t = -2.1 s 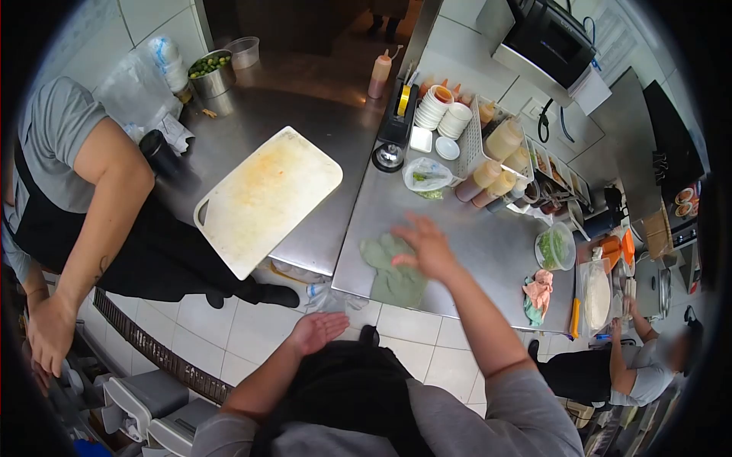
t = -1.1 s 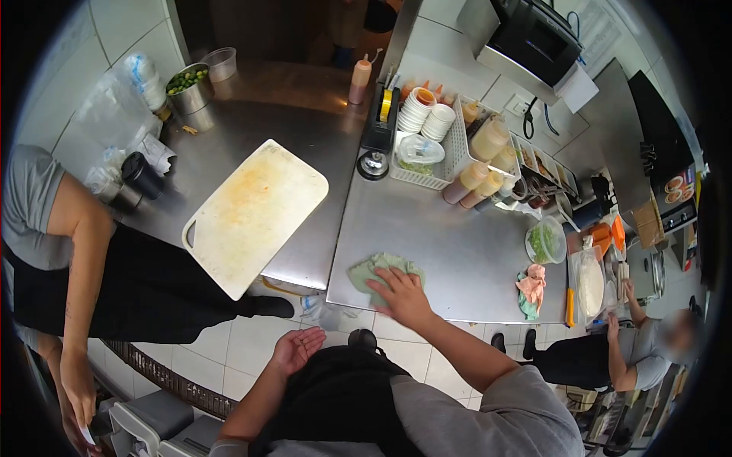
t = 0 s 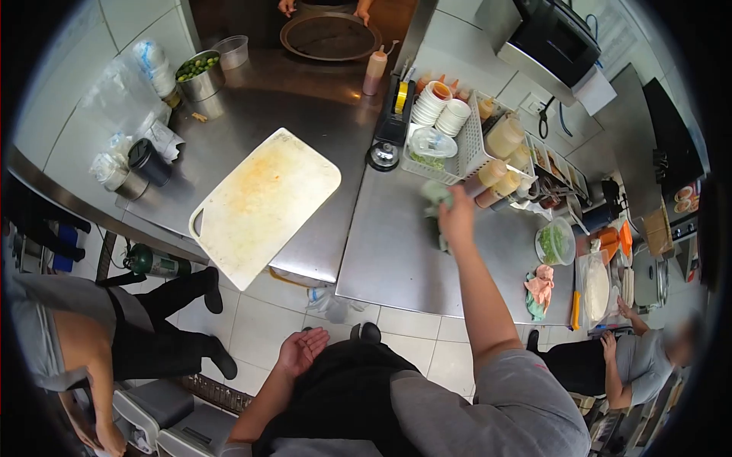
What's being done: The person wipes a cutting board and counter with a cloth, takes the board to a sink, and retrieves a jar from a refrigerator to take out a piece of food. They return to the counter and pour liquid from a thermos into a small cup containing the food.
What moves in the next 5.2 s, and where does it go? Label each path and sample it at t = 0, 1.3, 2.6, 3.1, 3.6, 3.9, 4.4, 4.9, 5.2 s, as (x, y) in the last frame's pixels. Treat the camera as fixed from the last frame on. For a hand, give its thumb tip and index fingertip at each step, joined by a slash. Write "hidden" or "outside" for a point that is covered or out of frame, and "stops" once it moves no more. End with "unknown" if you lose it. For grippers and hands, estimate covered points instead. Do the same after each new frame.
sage green cloth: (437, 206) (506, 276) (441, 280) stops
pink cloth: (540, 284) (540, 284) (520, 286) (508, 358) (590, 352) (575, 277) (518, 288) (534, 220) (508, 222)
mint teal cloth: (534, 307) (534, 307) (494, 307) (488, 389) (560, 355) (566, 295) (518, 309) (541, 244) (510, 238)
left hand: (304, 329)/(320, 326) (404, 320)/(417, 326) (423, 321)/(430, 326) (421, 336)/(429, 344) (422, 344)/(432, 349) (455, 334)/(462, 337) (492, 320)/(500, 326) (475, 325)/(483, 326) (463, 325)/(472, 324)
right hand: (440, 203)/(447, 189) (503, 288)/(505, 273) (506, 309)/(511, 296) (522, 365)/(522, 366) (600, 352)/(592, 342) (590, 282)/(588, 279) (525, 312)/(531, 300) (545, 238)/(550, 227) (513, 245)/(518, 231)

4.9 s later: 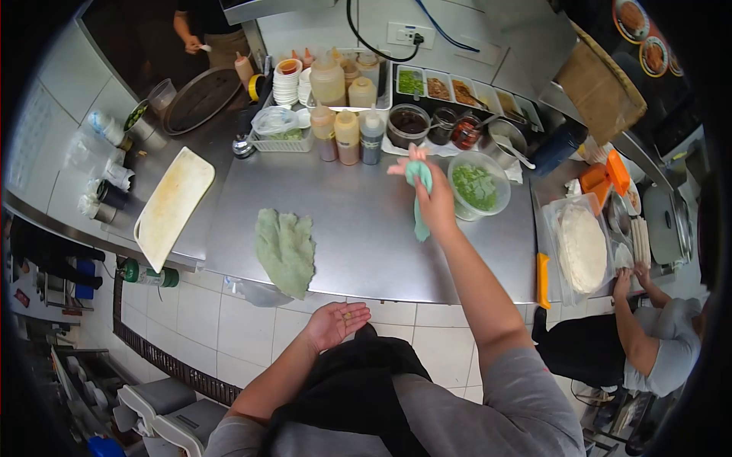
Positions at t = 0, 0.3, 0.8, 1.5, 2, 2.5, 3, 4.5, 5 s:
pink cloth: (407, 161) (373, 172) (431, 276) (462, 256) (437, 251) (230, 236) (218, 213) hidden hidden
mint teal cloth: (420, 189) (375, 189) (459, 293) (453, 289) (430, 277) (219, 263) (203, 237) hidden hidden
white stained cutting board: (174, 206) (174, 206) (174, 206) (174, 206) (174, 206) (174, 206) (174, 206) (97, 324) (92, 378)
left hand: (344, 301)/(363, 303) (327, 301)/(347, 300) (357, 303)/(375, 308) (388, 304)/(405, 306) (331, 309)/(350, 307) (230, 352)/(240, 342) (181, 367)/(187, 357) outside (92, 398)/(81, 391)
right hand: (417, 179)/(422, 162) (377, 198)/(376, 178) (458, 285)/(458, 272) (449, 291)/(450, 275) (437, 269)/(441, 255) (240, 265)/(234, 234) (225, 231)/(223, 204) (85, 352)/(90, 350) (91, 393)/(94, 392)

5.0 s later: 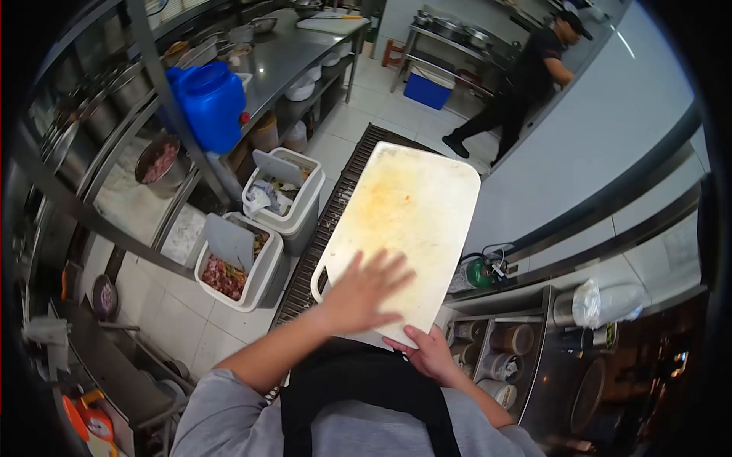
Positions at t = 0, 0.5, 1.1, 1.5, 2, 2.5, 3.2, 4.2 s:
white stained cutting board: (397, 238) (394, 254) (379, 264) (320, 338) (297, 197) (394, 127) (411, 42) (441, 46)
left hand: (392, 314)/(410, 276) (344, 210)/(316, 177) (185, 271)/(167, 247) (140, 394)/(186, 315) (165, 211)/(217, 186) (381, 117)/(381, 117) (370, 43)/(379, 46) (423, 31)/(420, 31)
right hand: (407, 324)/(398, 309) (429, 360)/(416, 351) (456, 379)/(441, 373) (444, 307)/(424, 309) (432, 214)/(417, 207) (374, 178)/(364, 139) (456, 223)/(458, 229) (464, 54)/(462, 56)

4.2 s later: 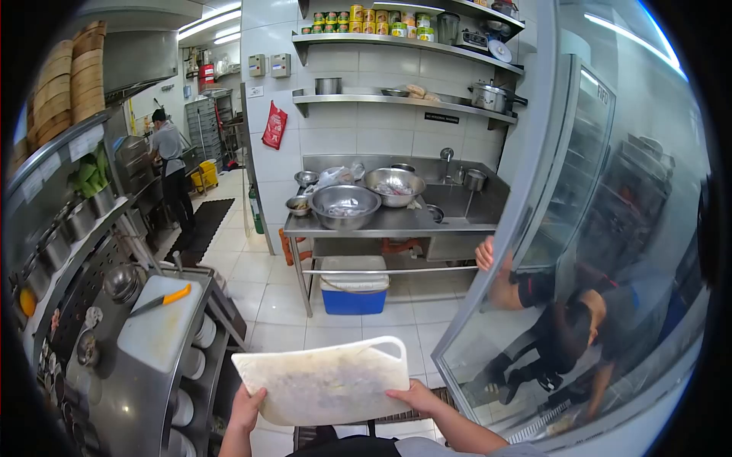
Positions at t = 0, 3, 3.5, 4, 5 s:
white stained cutting board: (325, 382) hidden hidden (502, 104) hidden

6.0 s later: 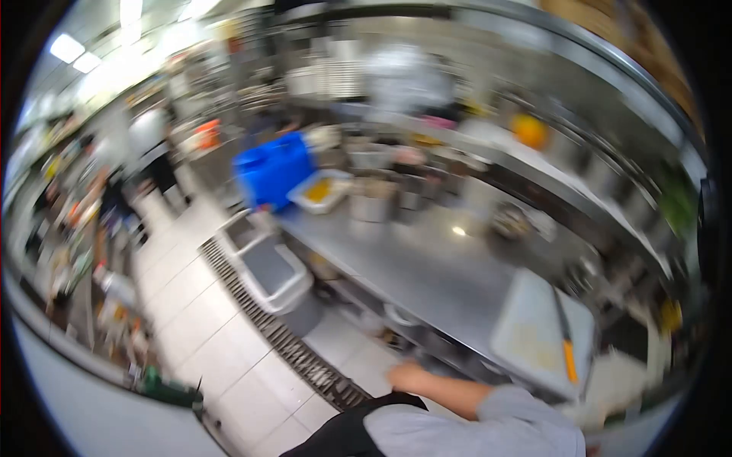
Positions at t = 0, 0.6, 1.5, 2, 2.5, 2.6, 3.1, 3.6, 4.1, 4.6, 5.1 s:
left hand: (273, 455)/(265, 449) (236, 416)/(237, 420) (123, 298)/(125, 299) (94, 267)/(87, 266) (87, 280)/(82, 272) (87, 280)/(82, 272) stops
right hand: (390, 385)/(392, 377) (232, 282)/(231, 277) (211, 250)/(215, 250) (161, 161)/(164, 161) (168, 143)/(168, 138) (163, 162)/(162, 156) (202, 200)/(202, 192) (189, 232)/(193, 227) (177, 224)/(179, 221) (170, 231)/(173, 229) (159, 249)/(160, 248)

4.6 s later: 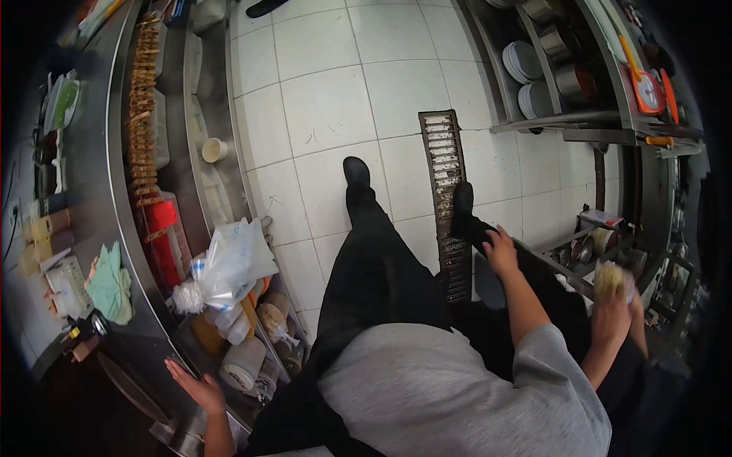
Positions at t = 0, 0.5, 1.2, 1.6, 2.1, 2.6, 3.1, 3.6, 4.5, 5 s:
mint teal cloth: (108, 284) (108, 284) (108, 284) (108, 284) (97, 260) (58, 276) (118, 321) (131, 338) (59, 310) hidden
left hand: (201, 374)/(171, 357) (200, 377)/(171, 364) (197, 378)/(166, 364) (127, 334)/(102, 328) (92, 269)/(80, 266) (38, 281)/(39, 281) (72, 348)/(69, 334) (54, 336)/(57, 330) (58, 388)/(51, 365) unknown
right hand: (485, 243)/(489, 229) (437, 276)/(436, 262) (419, 257)/(420, 250) (421, 211)/(426, 210) (390, 129)/(394, 128) (387, 160)/(390, 156) (131, 351)/(109, 314) (191, 371)/(183, 367) unknown

